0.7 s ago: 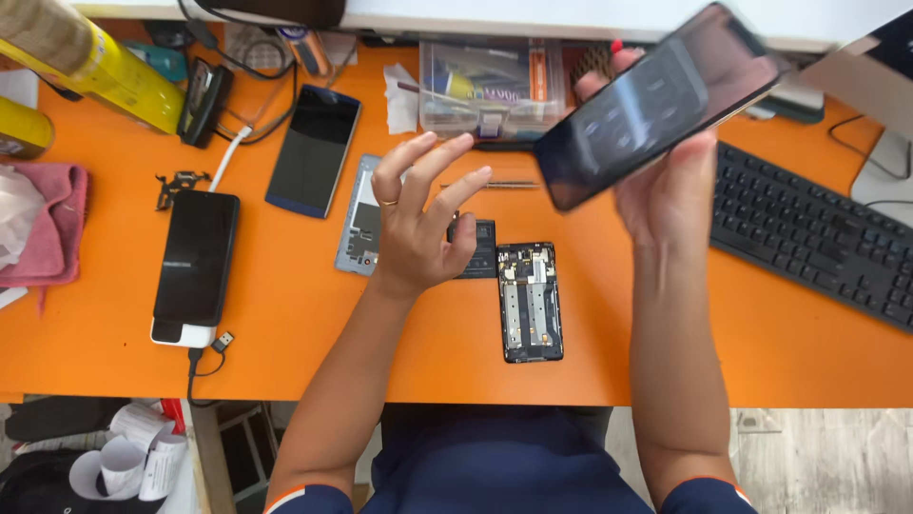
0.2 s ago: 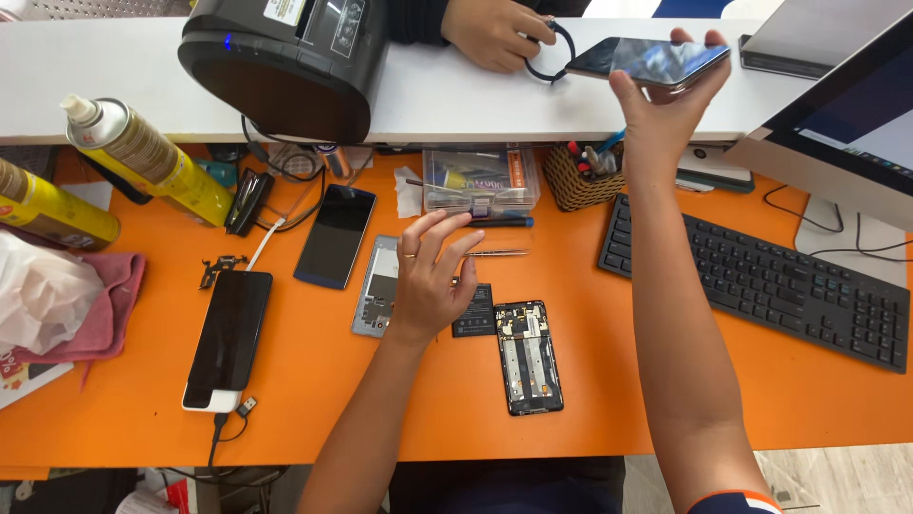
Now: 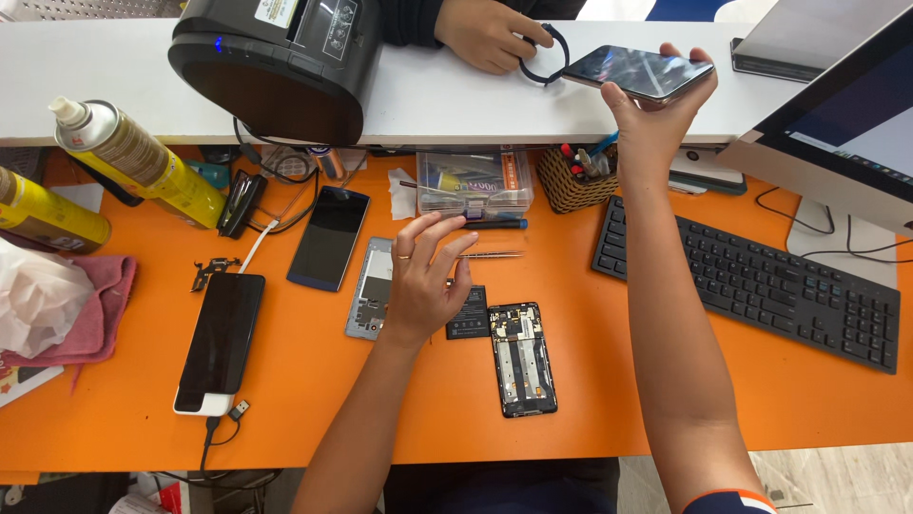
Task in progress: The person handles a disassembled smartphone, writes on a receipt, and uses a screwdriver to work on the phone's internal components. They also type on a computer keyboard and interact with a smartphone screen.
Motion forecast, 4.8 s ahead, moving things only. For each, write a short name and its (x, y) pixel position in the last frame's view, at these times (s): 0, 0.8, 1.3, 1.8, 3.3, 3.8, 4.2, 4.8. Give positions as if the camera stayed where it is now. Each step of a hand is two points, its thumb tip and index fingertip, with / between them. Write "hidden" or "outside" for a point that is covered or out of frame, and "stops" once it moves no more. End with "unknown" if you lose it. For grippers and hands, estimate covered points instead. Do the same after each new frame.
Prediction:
black smartphone with lit passcode screen: (638, 71) (639, 78) (640, 77) (640, 81) (597, 222) (612, 220) (606, 226) (581, 246)
left hand: (464, 260)/(475, 243) (461, 257)/(473, 242) (460, 255)/(473, 241) (459, 254)/(472, 239) (493, 264)/(515, 235) (513, 198)/(531, 159) (446, 275)/(465, 269) (455, 284)/(473, 282)
right hand: (610, 91)/(684, 62) (613, 95)/(685, 70) (612, 96)/(687, 68) (608, 99)/(686, 71) (551, 251)/(642, 216) (568, 243)/(660, 206) (660, 237)/(611, 181) (641, 216)/(528, 222)

